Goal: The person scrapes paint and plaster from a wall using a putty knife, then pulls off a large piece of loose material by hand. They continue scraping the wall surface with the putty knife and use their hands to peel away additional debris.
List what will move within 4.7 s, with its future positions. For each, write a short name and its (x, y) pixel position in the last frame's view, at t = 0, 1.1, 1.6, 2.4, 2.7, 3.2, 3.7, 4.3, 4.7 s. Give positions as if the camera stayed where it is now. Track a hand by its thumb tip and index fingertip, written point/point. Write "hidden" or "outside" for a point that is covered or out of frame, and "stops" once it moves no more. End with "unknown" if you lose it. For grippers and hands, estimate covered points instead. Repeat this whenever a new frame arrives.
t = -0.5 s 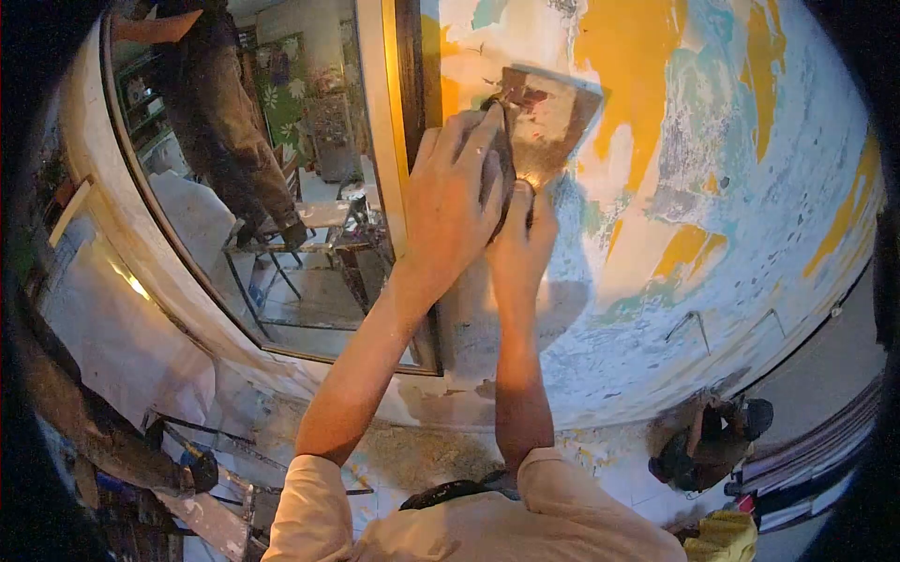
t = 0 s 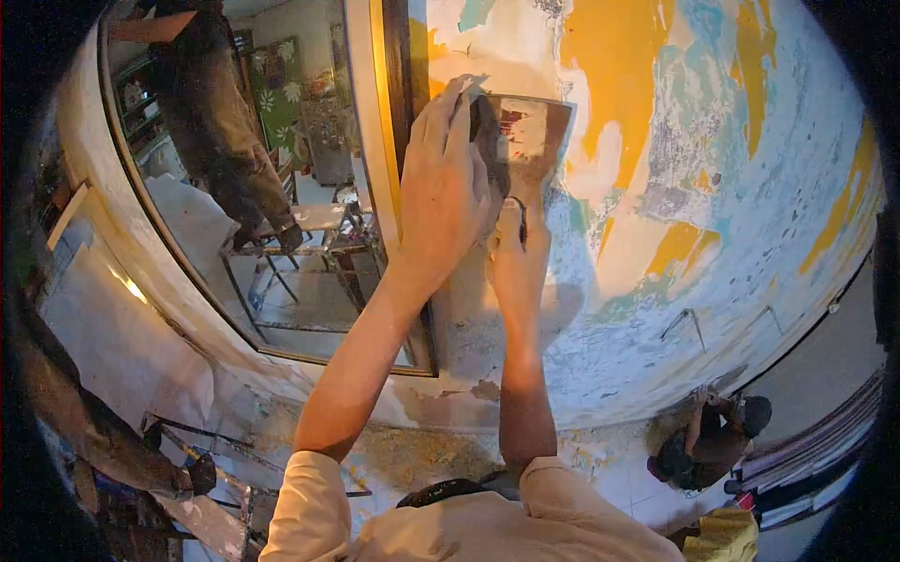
wide metal putty knife: (523, 166) (523, 143) (522, 133) (557, 137) (570, 139) (522, 96) (536, 95) (545, 71) (542, 67)
loose plaster flake: hidden (469, 65) (469, 65) (478, 56) (477, 55) (449, 65) hidden hidden hidden
left hand: (469, 148)/(473, 95) (499, 159)/(498, 113) (486, 136)/(485, 83) (477, 119)/(463, 52) (500, 129)/(494, 77) (469, 117)/(449, 59) (481, 116)/(453, 55) (478, 141)/(463, 108) (492, 133)/(481, 87)
right hand: (512, 204)/(500, 216) (495, 171)/(511, 155) (498, 164)/(501, 149) (538, 176)/(524, 188) (547, 179)/(531, 194) (522, 132)/(520, 151) (544, 136)/(543, 143) (560, 115)/(568, 123) (574, 104)/(589, 115)

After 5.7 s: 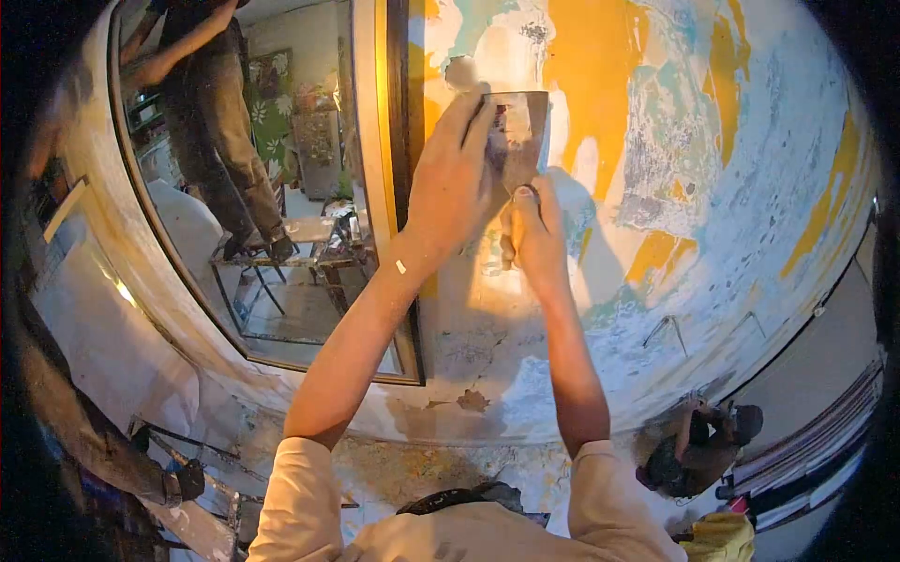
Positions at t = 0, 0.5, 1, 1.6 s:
wide metal putty knife: (517, 157) (523, 182) (522, 167) (525, 119)
left hand: (477, 157)/(491, 101) (490, 198)/(505, 150) (492, 184)/(503, 136) (496, 159)/(504, 111)
right hand: (523, 193)/(515, 198) (518, 219)/(509, 235) (515, 208)/(501, 214) (515, 161)/(499, 154)

